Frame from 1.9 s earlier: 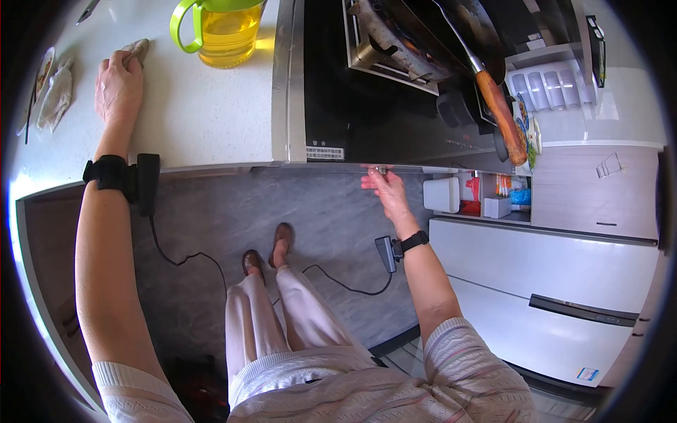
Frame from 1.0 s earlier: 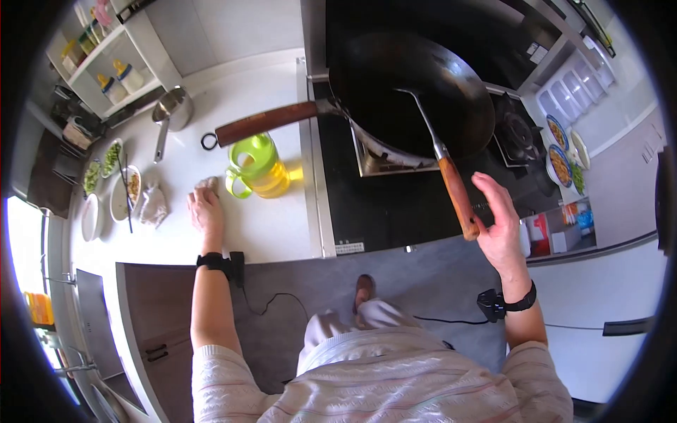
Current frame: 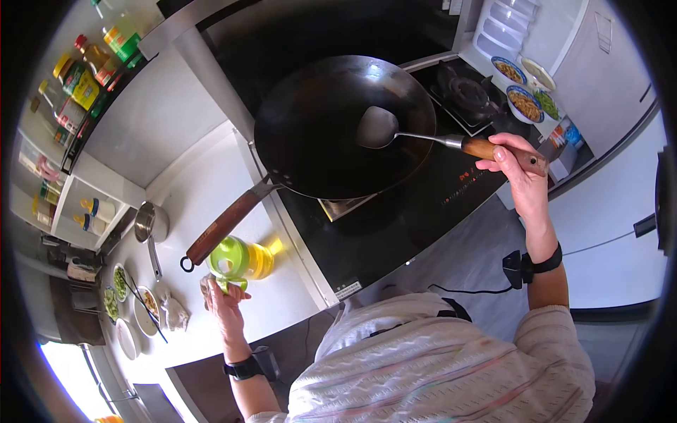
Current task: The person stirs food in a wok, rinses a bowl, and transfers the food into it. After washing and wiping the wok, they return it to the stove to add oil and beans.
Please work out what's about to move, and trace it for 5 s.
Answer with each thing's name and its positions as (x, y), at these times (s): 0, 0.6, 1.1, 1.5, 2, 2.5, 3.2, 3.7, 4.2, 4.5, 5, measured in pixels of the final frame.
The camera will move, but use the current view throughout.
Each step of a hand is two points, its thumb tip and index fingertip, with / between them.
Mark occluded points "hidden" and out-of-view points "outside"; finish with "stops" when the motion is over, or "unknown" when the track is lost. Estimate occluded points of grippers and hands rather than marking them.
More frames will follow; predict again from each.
oil jug with green lid: (241, 260) (253, 276) (256, 150) (270, 132) (260, 124) (271, 107) (245, 121) (285, 120) (279, 101) (249, 125) (277, 123)
metal spatula with wooden handle: (450, 141) (456, 138) (459, 138) (461, 139) (461, 136) (468, 139) (468, 138) (472, 135) (482, 129) (476, 132) (476, 137)
left hand: (208, 282)/(230, 294) (200, 292)/(217, 313) (245, 77)/(222, 126) (297, 71)/(273, 102) (296, 71)/(263, 93) (304, 57)/(277, 76) (273, 68)/(249, 89) (323, 73)/(292, 86) (306, 52)/(280, 68) (273, 73)/(248, 95) (305, 72)/(276, 93)
right hand: (498, 151)/(493, 138) (504, 145)/(497, 134) (504, 147)/(499, 136) (505, 150)/(499, 136) (506, 145)/(501, 133) (517, 145)/(513, 133) (517, 146)/(514, 132) (518, 148)/(516, 132) (524, 148)/(525, 133) stops

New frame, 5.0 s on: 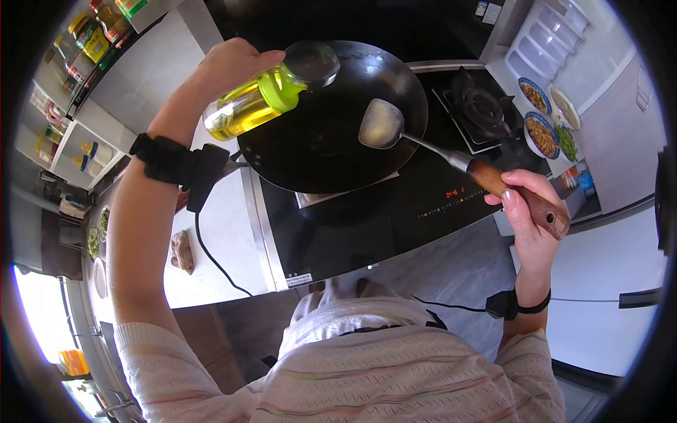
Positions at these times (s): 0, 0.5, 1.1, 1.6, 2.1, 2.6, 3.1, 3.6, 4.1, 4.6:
oil jug with green lid: (254, 103) (260, 81) (196, 94) (93, 183) (78, 170) (98, 145) stops
metal spatula with wooden handle: (458, 160) (465, 159) (419, 143) (399, 147) (332, 177) (302, 186) (336, 170) (338, 173) (297, 169) (347, 179)
white bowl of chopped green beans: (105, 221) (105, 221) (105, 221) (105, 221) (105, 221) (105, 221) (105, 221) (109, 223) (108, 233) (95, 249)
left hand: (282, 56)/(255, 74) (255, 33)/(236, 67) (123, 78)/(129, 121) (53, 198)/(65, 223) (63, 172)/(69, 185) (86, 146)/(92, 146) (83, 170)/(86, 165) (113, 239)/(110, 247) (105, 247)/(110, 245) (92, 270)/(95, 263)
right hand: (505, 194)/(508, 176) (514, 192)/(517, 173) (468, 147)/(466, 137) (456, 156)/(455, 148) (349, 199)/(382, 185) (290, 209)/(345, 194) (333, 181)/(390, 170) (329, 175)/(380, 173) (289, 173)/(341, 172) (390, 192)/(404, 186)

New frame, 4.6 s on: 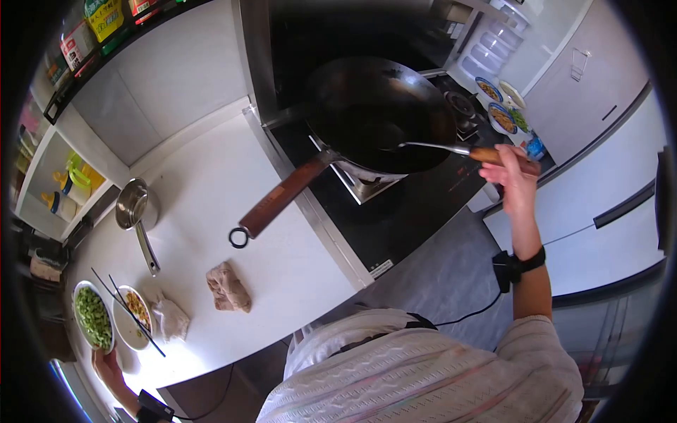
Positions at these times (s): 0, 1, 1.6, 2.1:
metal spatula with wooden handle: (460, 150) (469, 150) (452, 145) (448, 142)
white bowl of chopped green beans: (93, 317) (272, 236) (268, 229) (268, 229)
left hand: (98, 346)/(98, 336) (258, 262)/(260, 254) (177, 188)/(172, 178) (181, 185)/(179, 185)
right hand: (504, 146)/(498, 147) (506, 148)/(500, 145) (493, 141)/(492, 141) (490, 139)/(488, 139)

